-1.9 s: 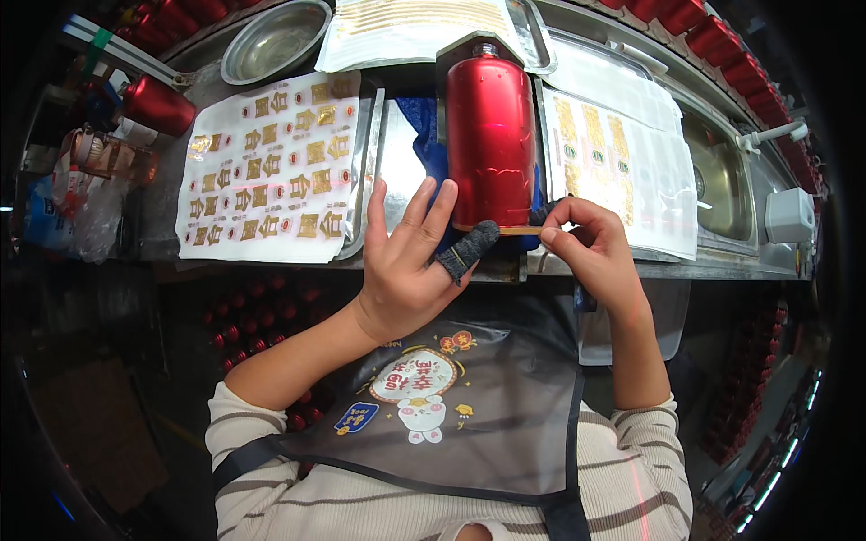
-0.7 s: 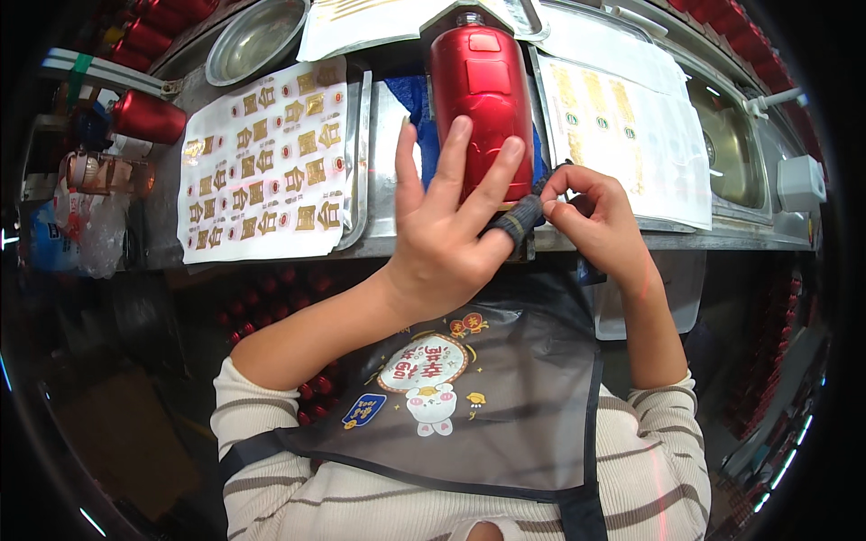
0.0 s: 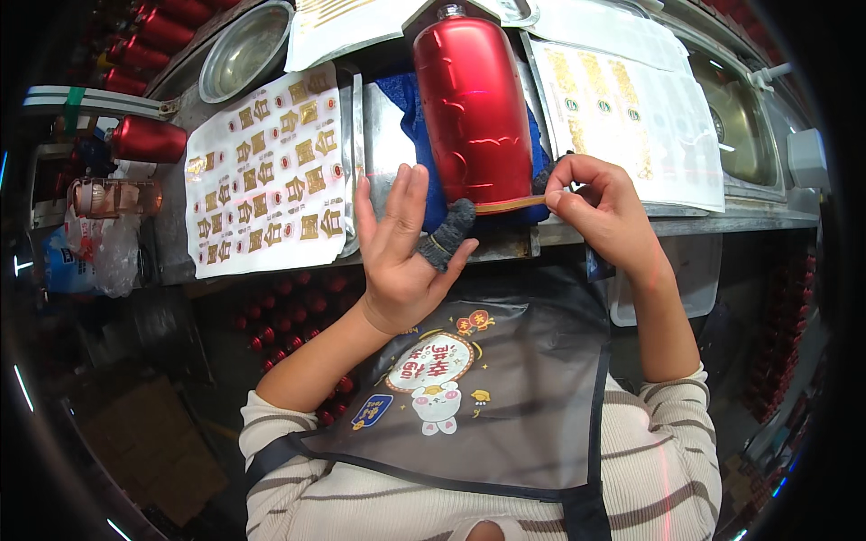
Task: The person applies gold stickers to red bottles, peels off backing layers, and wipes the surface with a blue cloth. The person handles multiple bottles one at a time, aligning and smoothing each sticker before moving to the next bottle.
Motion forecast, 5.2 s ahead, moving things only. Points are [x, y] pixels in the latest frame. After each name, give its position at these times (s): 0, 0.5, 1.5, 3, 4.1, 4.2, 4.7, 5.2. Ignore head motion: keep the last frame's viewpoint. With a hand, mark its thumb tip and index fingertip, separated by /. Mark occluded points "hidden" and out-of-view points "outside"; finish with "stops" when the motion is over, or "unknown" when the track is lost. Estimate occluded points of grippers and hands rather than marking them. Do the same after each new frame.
red bottle: [474, 115] [470, 112] [476, 115] [474, 115] [461, 116] [460, 115] [455, 118] [451, 119]
thin gold strip sticker: [505, 206] [504, 203] [496, 207] [502, 208] [488, 210] [483, 209] [452, 215] [450, 210]
dark blue scraper card: [598, 264] [591, 262] [588, 264] hidden [541, 276] [536, 279] [532, 280] hidden
left hand: [464, 244]/[458, 217] [496, 214]/[491, 156] [481, 223]/[463, 164] [462, 249]/[450, 216] [446, 247]/[451, 221] [439, 249]/[441, 223] [445, 238]/[473, 211] [450, 223]/[438, 153]
right hand: [549, 198]/[552, 202] [540, 203]/[545, 202] [537, 201]/[541, 201] [473, 210]/[536, 163] [518, 191]/[529, 169] [511, 193]/[527, 170] [507, 197]/[517, 168] [510, 259]/[503, 235]

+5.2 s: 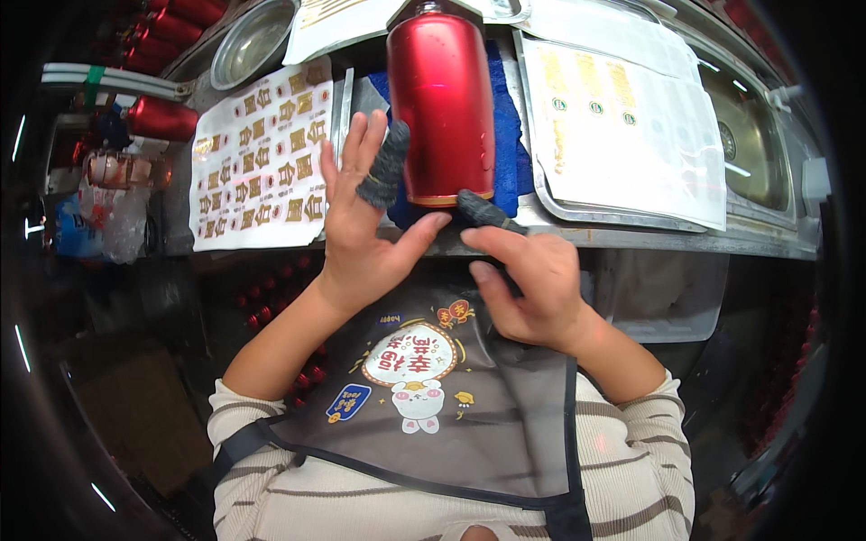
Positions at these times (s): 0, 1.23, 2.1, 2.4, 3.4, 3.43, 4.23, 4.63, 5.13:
red bottle: [441, 108] [469, 108] [421, 156] [416, 162] [474, 119] [476, 124] [458, 101] [468, 108] [470, 106]
thin gold strip sticker: [436, 200] [469, 211] [446, 258] [441, 264] [478, 226] [478, 229] [478, 203] [474, 210] [475, 212]
square gold four-character sticker: hidden hidden [552, 21] [552, 27] [606, 7] [607, 8] [468, 112] [471, 94] [478, 101]
dark blue scraper card: hidden hidden [594, 97] [601, 64] [646, 58] [648, 61] [597, 125] [556, 121] [546, 185]
left hand: [437, 214]/[424, 141] [485, 210]/[426, 92] [445, 250]/[385, 153] [438, 253]/[378, 158] [499, 220]/[456, 113] [498, 220]/[460, 117] [460, 178]/[417, 92] [459, 112]/[433, 78] [469, 123]/[448, 103]
right hand: [495, 256]/[487, 229] [525, 259]/[513, 235] [579, 54]/[569, 38] [573, 27]/[587, 15] [623, 6]/[626, 6] [626, 8]/[629, 8] [501, 71]/[500, 54] [499, 49]/[494, 35] [494, 109]/[528, 77]

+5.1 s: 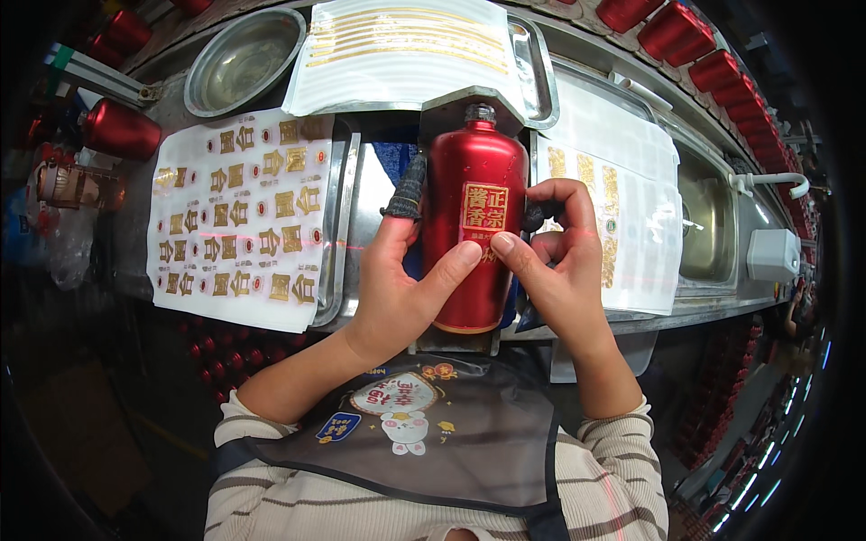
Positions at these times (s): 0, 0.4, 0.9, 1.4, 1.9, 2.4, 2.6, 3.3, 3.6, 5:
red bottle: [475, 223] [473, 225] [476, 225] [475, 227] [480, 220] [479, 223] [475, 223] [481, 220] [490, 219] [505, 232]
thin gold strip sticker: [467, 329] [465, 327] [466, 328] [468, 328] [461, 324] [463, 327] [469, 324] [463, 319] [479, 312] [492, 327]
square gold four-character sticker: [483, 219] [488, 215] [493, 214] [495, 215] [502, 213] [492, 217] [480, 211] hidden hidden hidden
gold two-character sticker with red logo: [171, 177] [171, 177] [171, 177] [171, 177] [171, 177] [171, 177] [171, 177] [171, 177] [171, 177] [189, 161]
dark blue scraper card: [529, 311] [534, 312] [575, 215] [518, 154] [462, 302] [487, 305] [577, 196] [522, 318] [534, 320] hidden
left hand: [475, 248]/[451, 210] [474, 247]/[449, 212] [475, 253]/[442, 179] [466, 254]/[436, 176] [430, 234]/[435, 186] [486, 341]/[444, 207] [484, 322]/[447, 211] [483, 334]/[434, 201] [490, 320]/[478, 225] [201, 135]/[200, 120]
right hand: [499, 236]/[531, 196] [500, 231]/[534, 191] [590, 188]/[572, 177] [532, 183]/[523, 169] [498, 265]/[486, 260] [522, 267]/[517, 262] [578, 189]/[590, 170] [501, 260]/[534, 210] [512, 267]/[551, 212] [552, 250]/[553, 217]

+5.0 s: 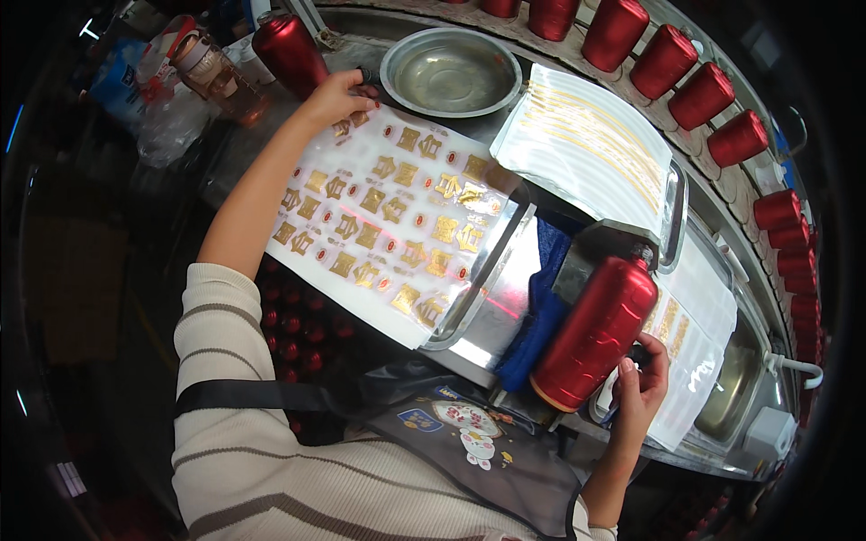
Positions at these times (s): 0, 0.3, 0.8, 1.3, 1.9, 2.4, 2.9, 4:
red bottle: [597, 331] [595, 332] [593, 332] [588, 328] [582, 317] [580, 319] [592, 326] [592, 326]
thin gold strip sticker: [552, 399] [550, 400] [546, 399] [542, 397] [538, 386] [538, 392] [554, 396] [552, 395]
gold two-character sticker with red logo: [349, 124] [345, 118] [428, 89] [472, 119] [620, 341] [605, 322] [615, 324] [614, 320]
dark blue scraper card: hidden hidden hidden hidden [594, 399] [607, 387] [622, 372] [619, 366]
left hand: [370, 106]/[374, 93] [357, 92]/[358, 79] [436, 64]/[429, 60] [461, 104]/[460, 96] [623, 294]/[637, 263] [605, 270]/[613, 226] [587, 350]/[589, 271] [585, 346]/[587, 265]
right hand: [623, 361]/[634, 336] [626, 362]/[639, 338] [624, 368]/[642, 343] [556, 403]/[618, 345] [604, 352]/[625, 312] [593, 350]/[621, 309] [597, 341]/[635, 291] [588, 344]/[627, 287]

